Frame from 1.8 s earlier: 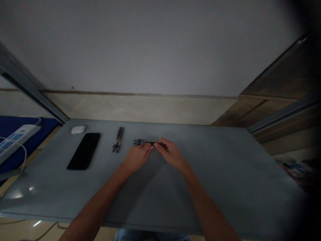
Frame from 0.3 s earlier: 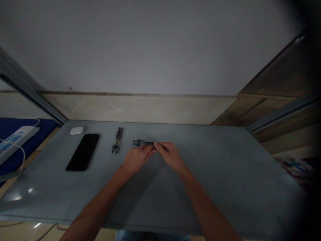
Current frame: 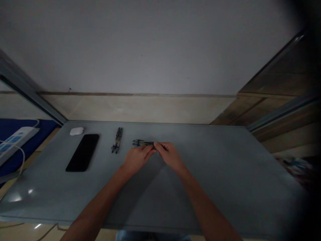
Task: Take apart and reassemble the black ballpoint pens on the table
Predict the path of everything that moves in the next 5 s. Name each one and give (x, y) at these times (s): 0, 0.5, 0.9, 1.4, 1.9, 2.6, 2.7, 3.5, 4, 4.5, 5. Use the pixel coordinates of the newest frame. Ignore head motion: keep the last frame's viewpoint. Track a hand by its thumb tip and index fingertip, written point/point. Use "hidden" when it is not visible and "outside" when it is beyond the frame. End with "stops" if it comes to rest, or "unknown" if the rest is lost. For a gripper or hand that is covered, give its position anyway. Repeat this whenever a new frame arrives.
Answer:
black ballpoint pen: (154, 147) (152, 145) (154, 144) (155, 144) (155, 144) (145, 132) (145, 132) (158, 141) (161, 145) (162, 145) (166, 146)
left hand: (154, 151)/(153, 148) (152, 148)/(151, 147) (152, 147)/(151, 148) (153, 147)/(152, 151) (154, 148)/(154, 150) (146, 140)/(147, 140) (146, 141)/(147, 139) (153, 146)/(152, 144) (159, 153)/(159, 157) (160, 154)/(159, 158) (161, 156)/(161, 159)
right hand: (154, 142)/(159, 154) (154, 142)/(156, 149) (157, 140)/(159, 147) (160, 137)/(162, 147) (162, 137)/(166, 149) (152, 143)/(152, 142) (150, 145)/(149, 139) (170, 132)/(164, 136) (170, 132)/(161, 133) (167, 134)/(160, 131) (174, 132)/(170, 142)

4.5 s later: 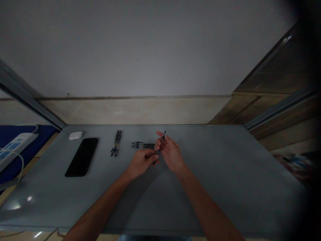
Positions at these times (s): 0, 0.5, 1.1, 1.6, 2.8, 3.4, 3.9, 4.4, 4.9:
black ballpoint pen: (160, 147) (164, 147) (166, 150) (169, 149) (166, 149) (167, 149) (167, 149) (167, 150) (165, 153)
left hand: (159, 155)/(159, 160) (160, 158)/(160, 161) (149, 144)/(154, 153) (148, 143)/(158, 161) stops
right hand: (165, 136)/(158, 132) (171, 133)/(168, 143) (181, 135)/(180, 145) (183, 135)/(182, 144) (180, 134)/(180, 145) (179, 135)/(180, 145) (178, 136)/(178, 145) (177, 136)/(178, 145) (174, 137)/(176, 147)

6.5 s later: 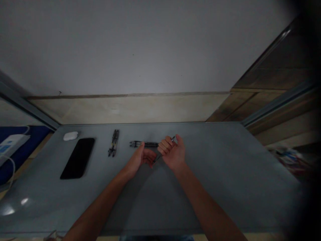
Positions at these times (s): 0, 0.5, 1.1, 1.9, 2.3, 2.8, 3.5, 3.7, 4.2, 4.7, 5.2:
black ballpoint pen: (164, 151) (163, 149) (163, 148) (163, 147) (158, 143) (138, 138) (134, 139) (132, 138) (120, 140) (117, 142) (119, 136)
left hand: (144, 140)/(156, 157) (144, 140)/(157, 157) (145, 141)/(158, 157) (146, 142)/(157, 156) (150, 145)/(152, 152) (126, 133)/(130, 139) (133, 135)/(136, 137) (129, 133)/(132, 137) (123, 135)/(120, 138) (121, 136)/(119, 137) (122, 136)/(120, 135)
right hand: (176, 133)/(174, 145) (177, 135)/(176, 145) (178, 133)/(176, 144) (180, 132)/(176, 144) (177, 130)/(167, 134) (151, 142)/(147, 145) (148, 145)/(144, 144) (148, 146)/(145, 147) (151, 142)/(150, 147) (151, 142)/(151, 149) (150, 143)/(149, 150)

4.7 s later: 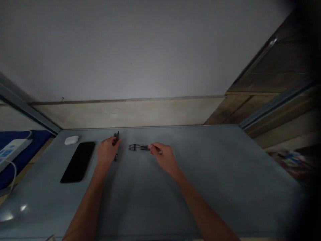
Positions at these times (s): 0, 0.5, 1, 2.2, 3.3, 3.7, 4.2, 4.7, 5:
left hand: (121, 140)/(118, 140) (121, 140)/(119, 139) (119, 139)/(117, 136) (130, 141)/(130, 138) (143, 152)/(143, 151) (144, 151)/(144, 154) stops
right hand: (149, 145)/(149, 153) (148, 146)/(148, 153) (149, 146)/(148, 152) (148, 153)/(147, 151) (149, 152)/(145, 150) (151, 152)/(146, 150) (152, 146)/(152, 152) stops

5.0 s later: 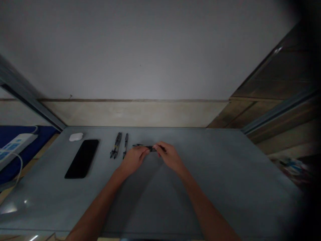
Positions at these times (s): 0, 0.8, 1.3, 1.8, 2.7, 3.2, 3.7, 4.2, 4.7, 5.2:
black ballpoint pen: (151, 149) (150, 147) (150, 148) (150, 145) (143, 145) (148, 148) (147, 146) stops
left hand: (148, 151)/(149, 154) (146, 148)/(146, 153) (147, 149)/(143, 155) (145, 147)/(141, 154) (143, 144)/(138, 153) (148, 148)/(140, 157) (144, 144)/(137, 154) (140, 141)/(134, 151) (138, 139)/(133, 151) (138, 139)/(133, 150)
right hand: (155, 146)/(153, 149) (154, 149)/(150, 145) (156, 147)/(152, 145) (163, 140)/(160, 139) (166, 138)/(164, 140) (156, 144)/(157, 154) (159, 142)/(159, 148) (158, 142)/(158, 151) (157, 144)/(156, 149) (156, 146)/(154, 147)

